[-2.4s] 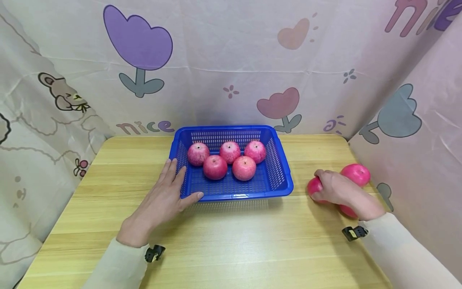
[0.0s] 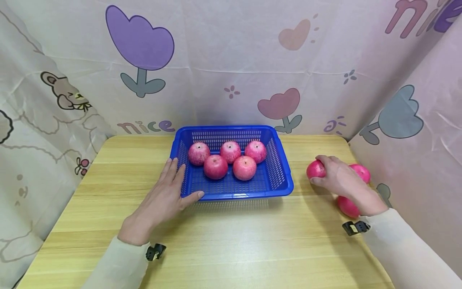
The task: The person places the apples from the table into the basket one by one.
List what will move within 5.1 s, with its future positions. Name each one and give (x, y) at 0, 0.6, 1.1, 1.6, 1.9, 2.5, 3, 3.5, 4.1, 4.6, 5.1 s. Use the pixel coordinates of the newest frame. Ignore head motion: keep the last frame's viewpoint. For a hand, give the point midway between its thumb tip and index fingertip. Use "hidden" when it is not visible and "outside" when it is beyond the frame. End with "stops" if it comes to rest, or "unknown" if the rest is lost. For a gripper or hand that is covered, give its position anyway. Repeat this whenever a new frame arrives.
red apple: (318, 172) (316, 169) (312, 163) (302, 160) (298, 157) (275, 153) (253, 154) (237, 160) (214, 167) (207, 173) (202, 175)
right hand: (312, 168) (310, 165) (305, 160) (295, 156) (290, 154) (267, 151) (244, 153) (225, 159) (204, 164) (194, 172) (193, 175)

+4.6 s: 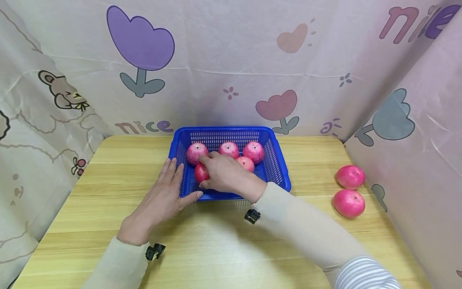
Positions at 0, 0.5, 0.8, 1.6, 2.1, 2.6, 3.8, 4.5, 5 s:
red apple: (206, 173) (201, 175) (198, 178) (194, 182) stops
right hand: (193, 172) (192, 175) (187, 177) (183, 179) (183, 180) (183, 180) (212, 165) (249, 160) (276, 160)

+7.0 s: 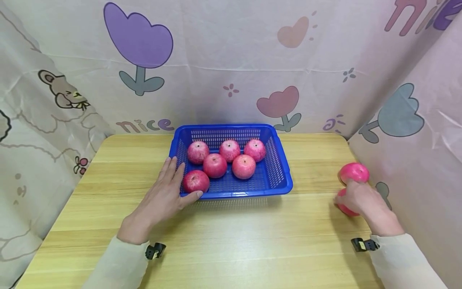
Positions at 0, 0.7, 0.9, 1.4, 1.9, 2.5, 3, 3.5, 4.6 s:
red apple: (349, 202) (332, 191) (329, 189) (327, 187) (325, 174) (305, 155) (273, 152) (245, 161) (229, 175)
right hand: (340, 195) (328, 188) (325, 185) (323, 181) (320, 168) (298, 149) (264, 147) (234, 159) (217, 173)

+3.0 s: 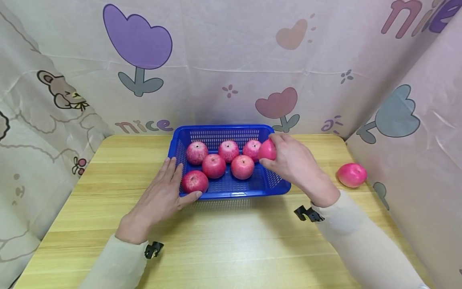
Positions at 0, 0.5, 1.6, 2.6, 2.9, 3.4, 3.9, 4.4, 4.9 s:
red apple: (271, 153) (244, 161) (228, 175) (227, 181) stops
right hand: (263, 148) (233, 159) (216, 173) (219, 178) (219, 181) (219, 177) (224, 182) (223, 184) (221, 180)

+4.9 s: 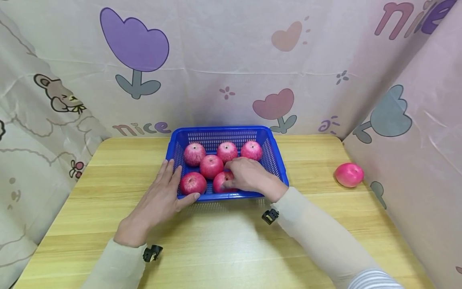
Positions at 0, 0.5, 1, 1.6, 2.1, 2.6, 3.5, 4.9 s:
red apple: (349, 175) (349, 175) (349, 175) (349, 175) (349, 175) (348, 175) (347, 175) (301, 151)
right hand: (220, 181) (232, 169) (250, 163) (281, 153) (314, 155) (339, 160) (344, 173) (295, 148)

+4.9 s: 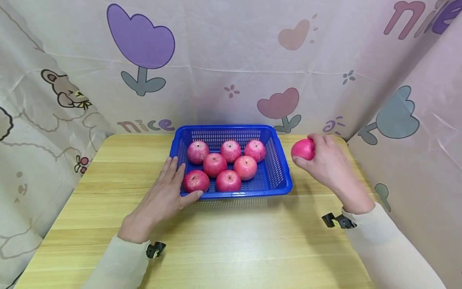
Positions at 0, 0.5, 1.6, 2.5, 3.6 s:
red apple: (305, 151) (271, 162) (262, 177) (261, 178) (261, 180)
right hand: (300, 148) (263, 160) (252, 177) stops

